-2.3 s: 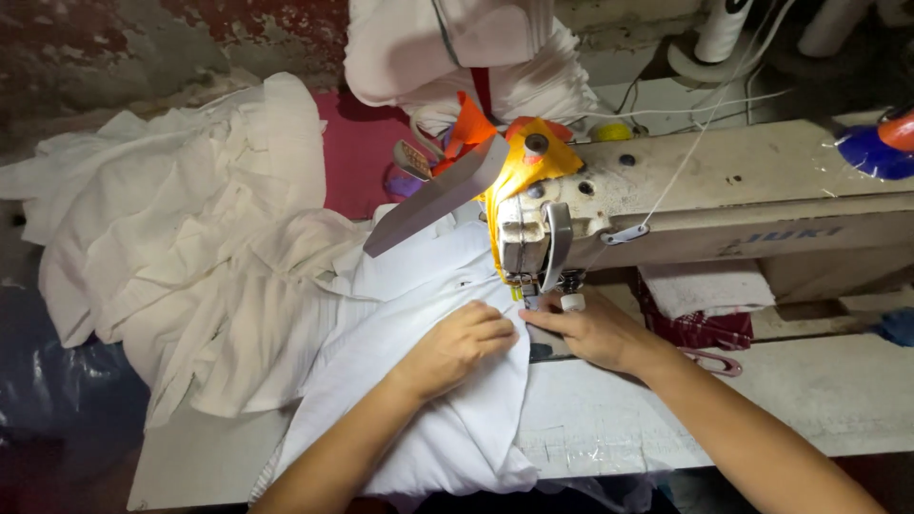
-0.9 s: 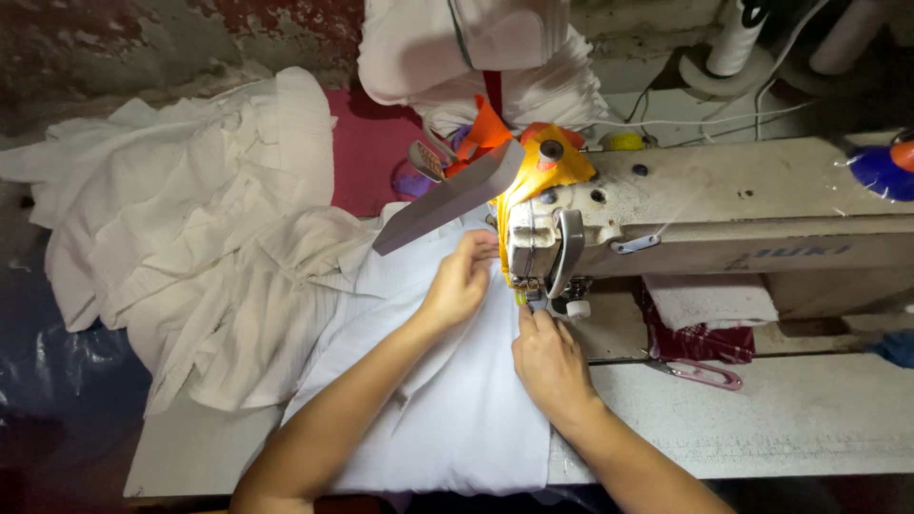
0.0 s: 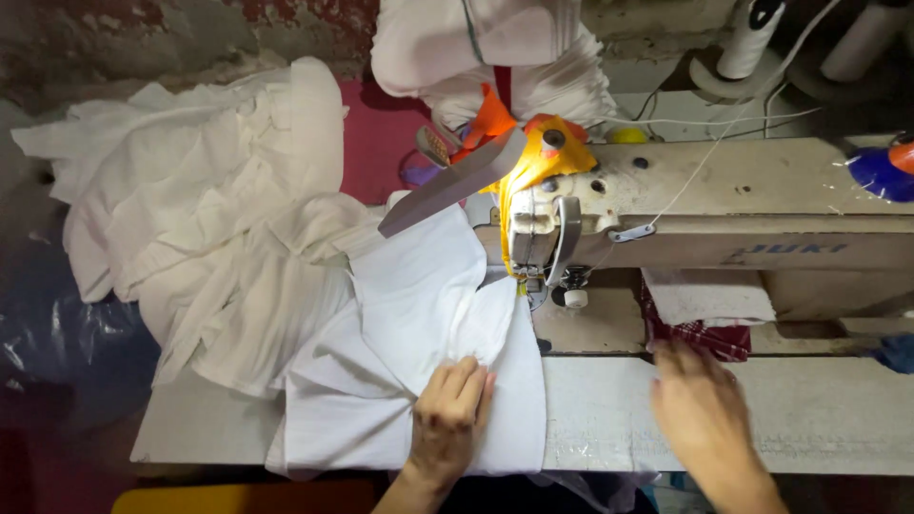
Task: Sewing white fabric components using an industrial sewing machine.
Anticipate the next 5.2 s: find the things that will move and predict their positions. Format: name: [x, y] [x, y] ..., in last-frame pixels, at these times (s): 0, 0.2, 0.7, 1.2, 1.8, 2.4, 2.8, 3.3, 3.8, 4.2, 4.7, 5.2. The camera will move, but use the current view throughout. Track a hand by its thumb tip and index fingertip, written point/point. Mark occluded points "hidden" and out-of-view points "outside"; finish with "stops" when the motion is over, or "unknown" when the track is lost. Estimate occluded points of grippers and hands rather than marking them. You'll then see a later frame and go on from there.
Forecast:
white ribbed fabric piece: [350, 286] [345, 295] [332, 297] [330, 295] [332, 304] [327, 310] [328, 312] [323, 315] [314, 324] [332, 332] [337, 342] [329, 343]
pink thread snips: [670, 367] [664, 367] [505, 372] [497, 362] [494, 388] [483, 391] [488, 394] [506, 377] [502, 386] [542, 388] [538, 370] [514, 390]
left hand: [493, 377]/[484, 381] [494, 384]/[490, 382] [489, 382]/[485, 391] [492, 386]/[487, 393] [455, 376]/[460, 381] [455, 381]/[455, 381] [453, 382]/[455, 372] [427, 386]/[427, 387] [460, 384]/[448, 380] [458, 400]/[472, 393] [449, 383]/[463, 381] [454, 384]/[480, 381]
right hand: [658, 381]/[656, 345] [678, 396]/[674, 371] [503, 379]/[509, 364] [501, 368]/[506, 357] [475, 399]/[511, 408] [456, 397]/[468, 403] [462, 404]/[488, 416] [479, 379]/[486, 401] [489, 387]/[489, 411] [495, 395]/[494, 390] [520, 397]/[526, 360] [478, 397]/[485, 385]

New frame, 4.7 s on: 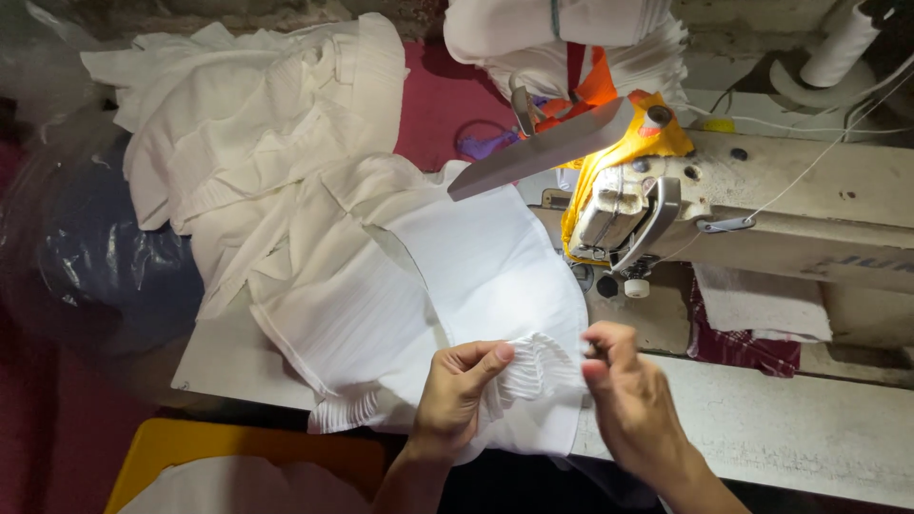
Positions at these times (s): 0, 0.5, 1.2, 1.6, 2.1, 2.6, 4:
white ribbed fabric piece: [407, 293] [407, 292] [406, 291] [406, 292] [402, 295] [402, 296] [438, 320]
pink thread snips: [593, 351] [567, 366] [591, 372] [587, 410] [576, 386] [591, 380] [760, 496]
left hand: [507, 350]/[521, 350] [518, 351]/[542, 352] [529, 368]/[539, 364] [496, 344]/[502, 322] [515, 356]/[510, 332] [525, 365]/[510, 329] [605, 407]/[614, 395]
right hand: [587, 372]/[586, 339] [542, 367]/[548, 356] [548, 389]/[556, 332] [563, 371]/[560, 363] [555, 367]/[540, 353] [576, 403]/[575, 360] [484, 382]/[490, 331]

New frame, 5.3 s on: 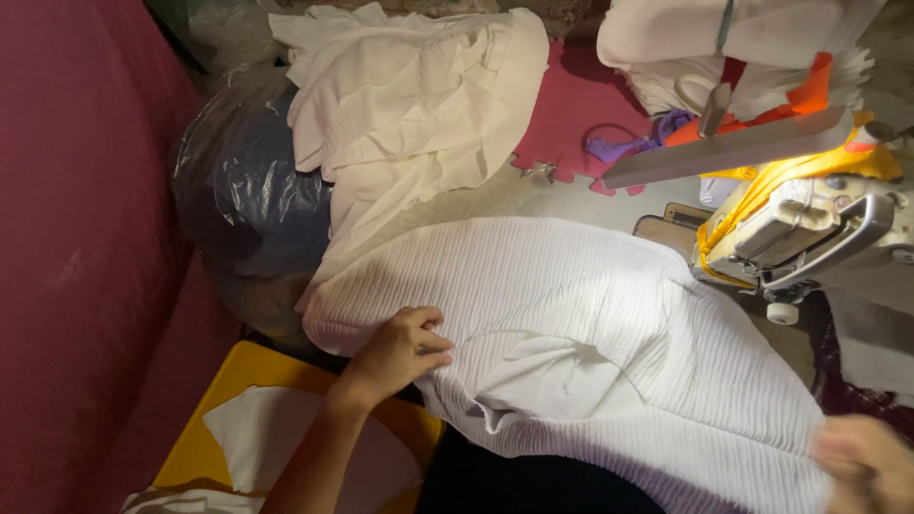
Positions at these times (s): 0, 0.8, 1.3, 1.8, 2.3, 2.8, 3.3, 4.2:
white ribbed fabric piece: [557, 350] [548, 336] [564, 358] [369, 511] [243, 429] outside outside hidden
white curved fabric piece: [666, 408] [666, 408] [666, 408] [666, 408] [666, 408] [666, 408] [504, 363] [559, 322]
left hand: [448, 360]/[450, 345] [428, 311]/[423, 309] [440, 313]/[460, 300] [182, 392]/[203, 368] [78, 441]/[84, 421] [374, 423]/[348, 386] [386, 293]/[376, 256] [543, 318]/[540, 311]
right hand: [783, 456]/[764, 436] [486, 354]/[496, 350] [742, 470]/[736, 433] outside [373, 499]/[361, 483] outside [619, 479]/[623, 449] [905, 494]/outside

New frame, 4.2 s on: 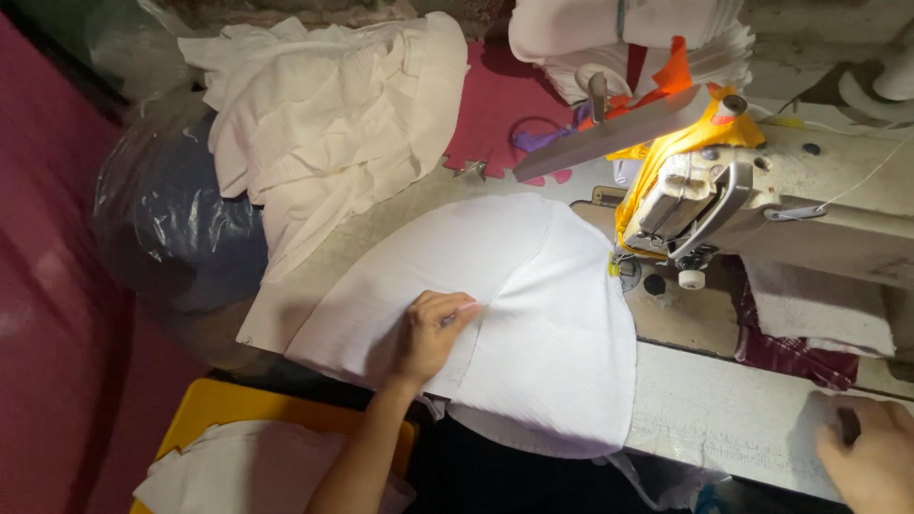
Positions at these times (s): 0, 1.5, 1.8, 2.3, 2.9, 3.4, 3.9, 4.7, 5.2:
white curved fabric piece: [486, 314] [476, 293] [476, 305] [481, 293] [482, 291] [482, 291] [478, 295] [486, 296] [486, 292]
left hand: [478, 312]/[476, 305] [451, 230]/[444, 217] [585, 330]/[591, 280] [598, 276]/[602, 234] [602, 251]/[603, 213] [585, 230]/[584, 194] [596, 248]/[620, 220] [530, 289]/[529, 244] [590, 312]/[580, 257]
right hand: [827, 425]/[845, 399] [763, 278]/[773, 284] [609, 304]/[626, 276] stops

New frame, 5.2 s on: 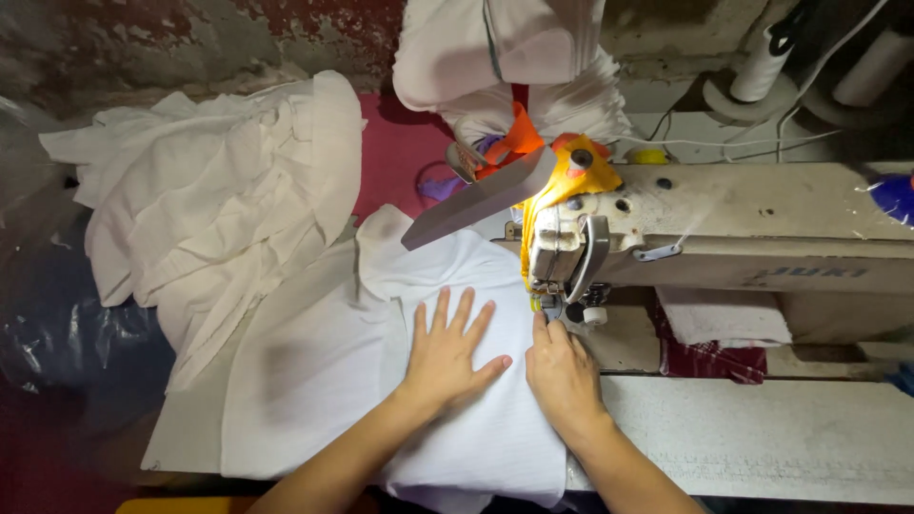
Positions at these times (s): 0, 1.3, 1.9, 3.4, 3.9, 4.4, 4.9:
white curved fabric piece: [407, 357] [415, 360] [453, 309] [392, 364] [389, 365] stops
left hand: [510, 360]/[493, 303] [455, 329]/[470, 299] [507, 364]/[510, 320] [527, 345]/[523, 304] [522, 323]/[510, 280] [525, 336]/[523, 292] [524, 345]/[533, 318]
right hand: [537, 346]/[541, 311] [540, 343]/[543, 310] [869, 385]/[849, 361] [531, 345]/[542, 313] stops

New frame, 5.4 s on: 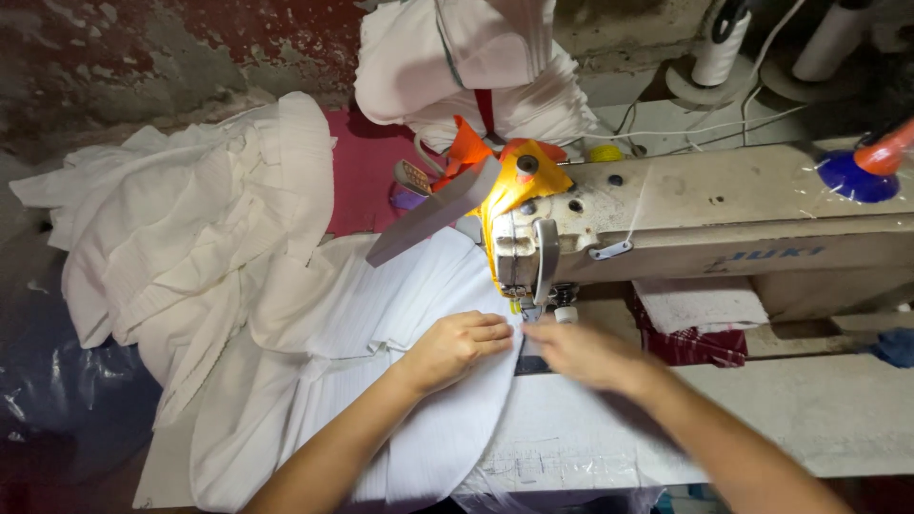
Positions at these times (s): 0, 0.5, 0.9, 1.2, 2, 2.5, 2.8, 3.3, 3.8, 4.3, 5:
white curved fabric piece: [371, 371] [371, 364] [383, 361] [387, 368] [398, 394] [399, 380] [398, 378] stops
left hand: [493, 338]/[513, 346] [502, 346]/[513, 348] [507, 365]/[520, 356] [497, 360]/[507, 349] [414, 343]/[418, 324] [489, 360]/[489, 308] [491, 319]/[491, 278] [488, 301]/[481, 262] [493, 310]/[490, 270] [479, 296]/[468, 255] [469, 288]/[445, 255]
right hand: [540, 342]/[520, 326] [554, 345]/[522, 325] [564, 339]/[525, 326] [556, 339]/[522, 317] [533, 414]/[544, 385] [517, 354]/[516, 323] stops

